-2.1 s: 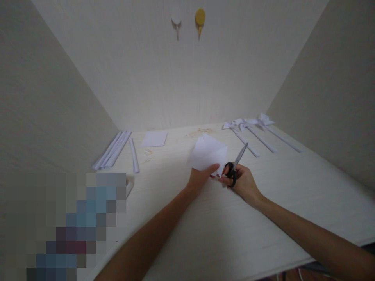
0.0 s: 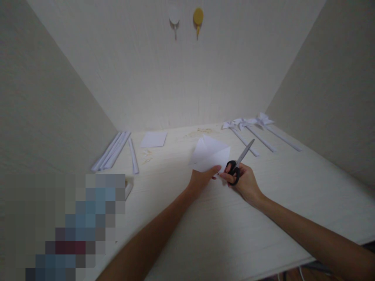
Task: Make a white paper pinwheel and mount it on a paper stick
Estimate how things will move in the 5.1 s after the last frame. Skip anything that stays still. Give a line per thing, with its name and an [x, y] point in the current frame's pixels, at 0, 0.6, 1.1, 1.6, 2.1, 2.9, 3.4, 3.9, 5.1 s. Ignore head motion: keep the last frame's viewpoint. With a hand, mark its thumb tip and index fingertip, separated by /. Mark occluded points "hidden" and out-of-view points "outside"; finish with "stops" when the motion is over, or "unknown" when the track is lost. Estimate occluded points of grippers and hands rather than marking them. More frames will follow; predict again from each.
white paper square with diagonal slits: [210, 155] [211, 157] [210, 158] [185, 148] [186, 150] stops
black-handled scissors: [239, 161] [239, 161] [239, 161] [227, 166] [215, 175] [213, 173] [213, 172] [213, 172] [232, 159]
left hand: [220, 166]/[216, 165] [221, 167]/[217, 165] [219, 167]/[216, 168] [194, 151]/[193, 151] [196, 152]/[196, 153] [195, 152]/[196, 154] [196, 152]/[197, 154] [196, 152]/[197, 155] [199, 154]/[200, 158]
right hand: [219, 175]/[227, 173] [219, 175]/[228, 174] [219, 173]/[227, 172] [219, 178]/[219, 178] [217, 186]/[229, 190] [216, 186]/[227, 189] [215, 185]/[226, 188] [216, 184]/[227, 189] [240, 166]/[243, 168]

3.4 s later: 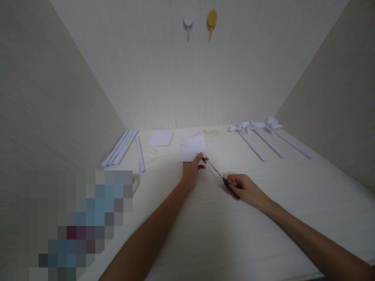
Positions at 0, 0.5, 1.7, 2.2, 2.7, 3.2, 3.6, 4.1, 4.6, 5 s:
white paper square with diagonal slits: [193, 149] [193, 149] [195, 150] [196, 150] [196, 150] [196, 150] [196, 150] [196, 150] [190, 161] [197, 165]
black-handled scissors: [220, 175] [220, 174] [239, 163] [237, 164] [235, 166] [235, 165] [235, 166] stops
left hand: [203, 153]/[203, 156] [203, 153]/[204, 156] [206, 155]/[207, 159] [207, 156]/[207, 160] [206, 156]/[207, 159] [206, 156]/[207, 159] [206, 156]/[207, 159] [207, 157]/[207, 160] [201, 168]/[200, 173] [206, 173]/[206, 186]
right hand: [221, 188]/[232, 192] [222, 187]/[233, 192] [246, 170]/[249, 172] [247, 172]/[246, 171] [247, 173]/[245, 172] [247, 173]/[244, 171] [246, 171]/[243, 170] [238, 168]/[241, 175] [210, 169]/[208, 179] [208, 177]/[207, 187]

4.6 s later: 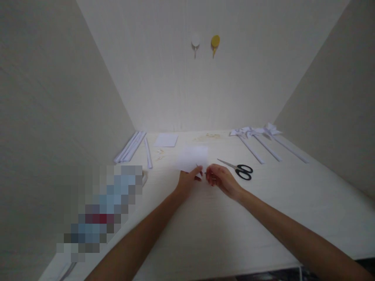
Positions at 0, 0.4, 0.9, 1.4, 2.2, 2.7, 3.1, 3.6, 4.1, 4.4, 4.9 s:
white paper square with diagonal slits: [193, 158] [200, 162] [200, 162] [199, 163] [199, 161] [201, 159] [203, 157] [201, 158] [201, 161] [202, 162] [202, 159]
left hand: [203, 165]/[202, 169] [207, 169]/[207, 181] [208, 170]/[207, 179] [208, 171]/[206, 177] [208, 170]/[207, 176] [201, 163]/[202, 164] [196, 160]/[195, 159] [205, 167]/[204, 166] [205, 167]/[203, 168] stops
right hand: [211, 165]/[209, 174] [209, 172]/[208, 181] [208, 174]/[208, 182] [207, 179]/[209, 182] [207, 176]/[210, 180] [209, 174]/[212, 178] [214, 168]/[218, 172] [213, 169]/[215, 172] [210, 173]/[214, 177] [210, 174]/[213, 177] [210, 173]/[213, 181]

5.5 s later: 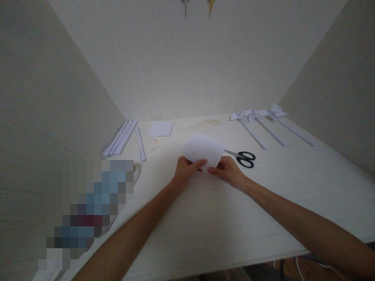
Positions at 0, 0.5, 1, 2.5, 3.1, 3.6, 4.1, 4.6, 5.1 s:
white paper square with diagonal slits: [203, 151] [208, 149] [209, 158] [199, 148] [200, 148] [199, 148] stops
left hand: [206, 160]/[204, 162] [207, 162]/[205, 158] [194, 152]/[206, 157] [204, 158]/[202, 159] [205, 159]/[203, 161] [205, 158]/[203, 158] [204, 157]/[202, 156] stops
right hand: [206, 170]/[207, 171] [220, 151]/[215, 150] [218, 154]/[223, 161] [206, 169]/[206, 174] [205, 170]/[204, 174] [205, 170]/[205, 174] [204, 172]/[205, 171] [205, 170]/[210, 171] [204, 172]/[206, 172]

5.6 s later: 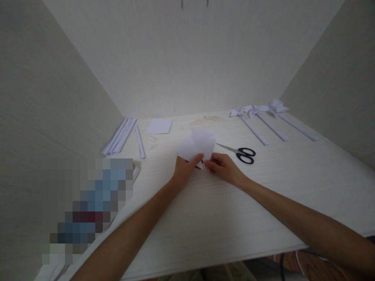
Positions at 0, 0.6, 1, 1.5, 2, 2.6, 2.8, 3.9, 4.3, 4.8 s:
left hand: [204, 155]/[201, 158] [202, 153]/[200, 155] [205, 155]/[202, 157] [193, 148]/[194, 148] [203, 155]/[202, 154] [199, 152]/[199, 153] [200, 154]/[197, 149] [202, 154]/[198, 149] [201, 153]/[197, 150] [199, 152]/[196, 149]
right hand: [204, 163]/[207, 167] [204, 167]/[206, 167] [205, 163]/[206, 166] [212, 153]/[214, 160] [218, 147]/[218, 152] [204, 161]/[205, 167] [204, 161]/[204, 166] [203, 166]/[205, 166] [204, 165]/[207, 169] [201, 169]/[206, 170]

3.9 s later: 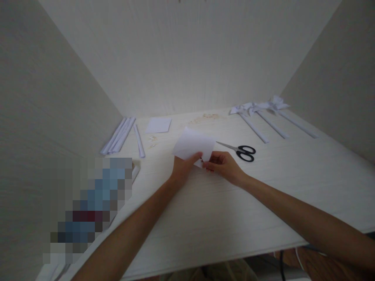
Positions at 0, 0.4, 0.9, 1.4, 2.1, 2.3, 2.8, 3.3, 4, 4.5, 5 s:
white paper square with diagonal slits: [194, 146] [193, 146] [192, 146] [194, 147] [194, 146] [196, 144] [198, 143] [200, 145] [199, 152] stops
left hand: [201, 152]/[197, 148] [200, 152]/[196, 148] [199, 150]/[195, 147] [201, 151]/[198, 149] [202, 153]/[198, 149] [203, 154]/[200, 150] [193, 147]/[193, 148] [196, 151]/[197, 149] [196, 150]/[196, 152] [198, 152]/[198, 154] [199, 154]/[197, 156]
right hand: [202, 165]/[205, 165] [204, 163]/[206, 168] [200, 168]/[206, 168] [202, 168]/[209, 171] [203, 165]/[207, 169] [208, 156]/[207, 158] [211, 153]/[212, 151] [219, 156]/[208, 156] [205, 157]/[205, 158] [206, 156]/[210, 156] [208, 156]/[209, 161]

